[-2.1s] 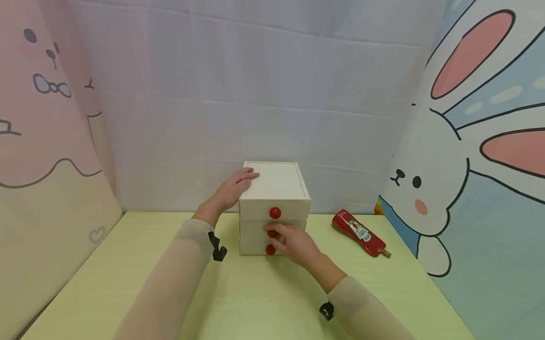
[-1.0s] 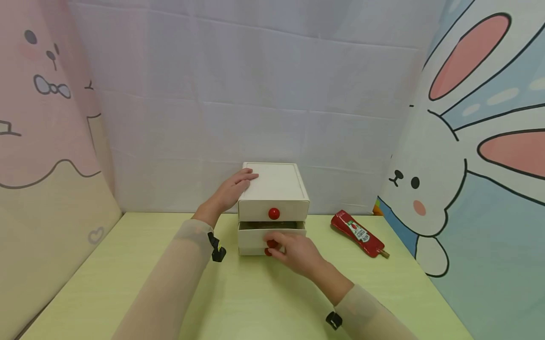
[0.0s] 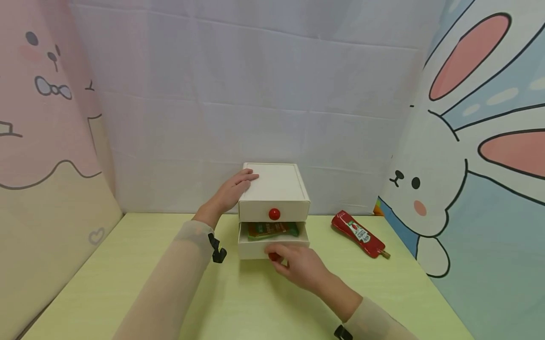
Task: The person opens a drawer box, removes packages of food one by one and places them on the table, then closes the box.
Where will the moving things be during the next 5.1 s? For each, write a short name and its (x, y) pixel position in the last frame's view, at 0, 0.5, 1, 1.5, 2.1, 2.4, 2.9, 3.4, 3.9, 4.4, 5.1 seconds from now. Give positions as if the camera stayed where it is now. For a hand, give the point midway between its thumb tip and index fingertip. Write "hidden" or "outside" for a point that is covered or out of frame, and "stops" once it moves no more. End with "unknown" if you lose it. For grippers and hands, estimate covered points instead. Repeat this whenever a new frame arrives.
white drawer with red knob: (273, 250) (273, 254) (274, 257) (275, 262) (275, 268) (274, 271) (275, 277) (275, 282) stops
right hand: (267, 258) (268, 262) (269, 266) (269, 272) (269, 278) (269, 281) (268, 288) (270, 294) (270, 300) (268, 299) (272, 245)

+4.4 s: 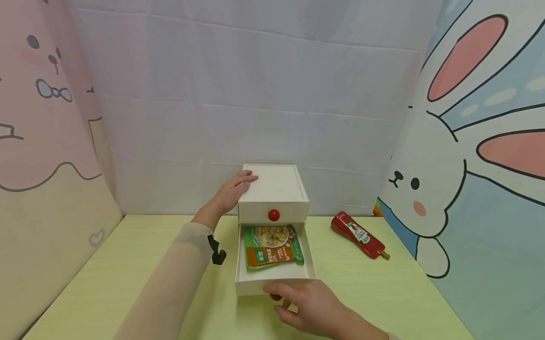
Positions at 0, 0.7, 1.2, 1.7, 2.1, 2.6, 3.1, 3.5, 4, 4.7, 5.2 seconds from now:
green and orange soup packet: (273, 246) (273, 246) (272, 246) (271, 244) (269, 242) (267, 240) (283, 228) (317, 201) (343, 205) (328, 238) (326, 243)
right hand: (268, 300) (272, 246) (273, 253) (273, 252) (275, 250) (283, 246) (300, 239) (332, 214) (351, 212) (333, 244) (327, 257)

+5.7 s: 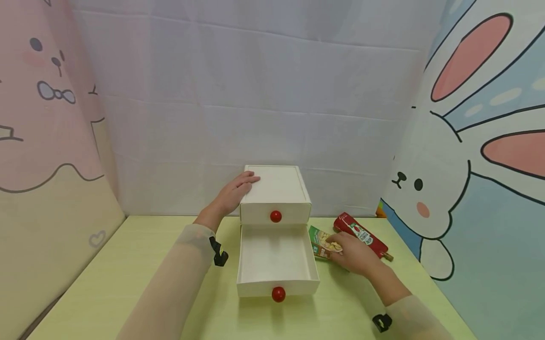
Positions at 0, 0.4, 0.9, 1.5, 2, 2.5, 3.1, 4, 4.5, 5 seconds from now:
white drawer with red knob: (278, 288) (278, 288) (278, 288) (278, 288) (278, 288) (278, 288) (276, 285) (276, 277) (276, 267) (275, 257)
right hand: (326, 249) (315, 243) (292, 264) (277, 298) (272, 307) (271, 300) (269, 295) (269, 286) (269, 275) (268, 264)

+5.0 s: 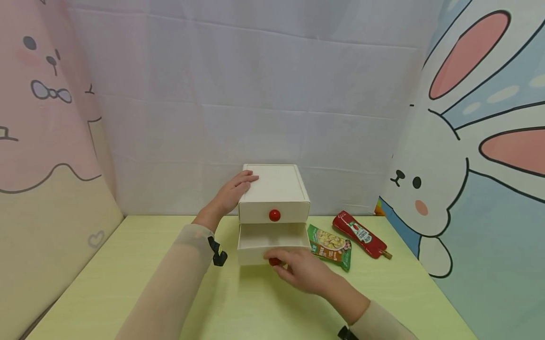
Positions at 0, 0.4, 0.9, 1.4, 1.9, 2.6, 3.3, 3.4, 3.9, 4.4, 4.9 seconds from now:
white drawer with red knob: (274, 256) (273, 247) (273, 237) (272, 233) stops
right hand: (267, 263) (267, 254) (267, 243) (266, 239) (267, 239) (267, 255) stops

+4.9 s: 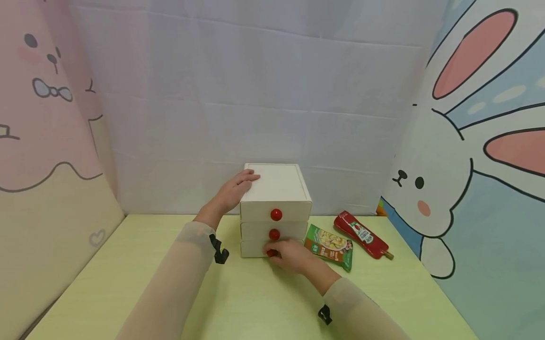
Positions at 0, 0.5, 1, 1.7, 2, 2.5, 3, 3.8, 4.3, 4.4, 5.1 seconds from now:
white drawer with red knob: (272, 249) (273, 255) (275, 266) (275, 272) (275, 277) (275, 287) (275, 296) (275, 304) stops
right hand: (267, 257) (267, 264) (269, 275) (270, 281) (271, 286) (270, 298) (269, 308) (269, 317) (269, 323) (269, 322) (276, 284)

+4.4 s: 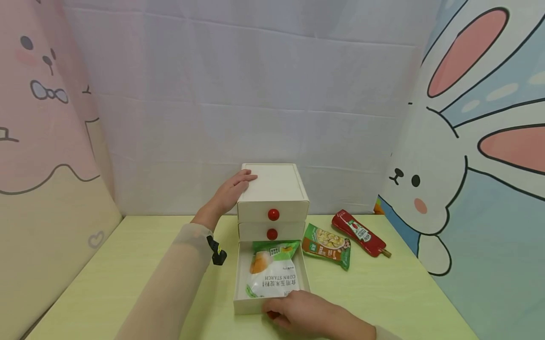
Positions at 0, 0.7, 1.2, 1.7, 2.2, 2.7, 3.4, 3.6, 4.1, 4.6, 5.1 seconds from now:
white and green corn starch bag: (273, 269) (273, 269) (273, 269) (272, 270) (272, 270) (266, 263) (282, 265) (297, 263) (340, 260) (372, 264) (378, 282)
right hand: (266, 321) (273, 283) (277, 270) (274, 271) (275, 263) (274, 252) (287, 247) (299, 244) (341, 238) (373, 246) (384, 267)

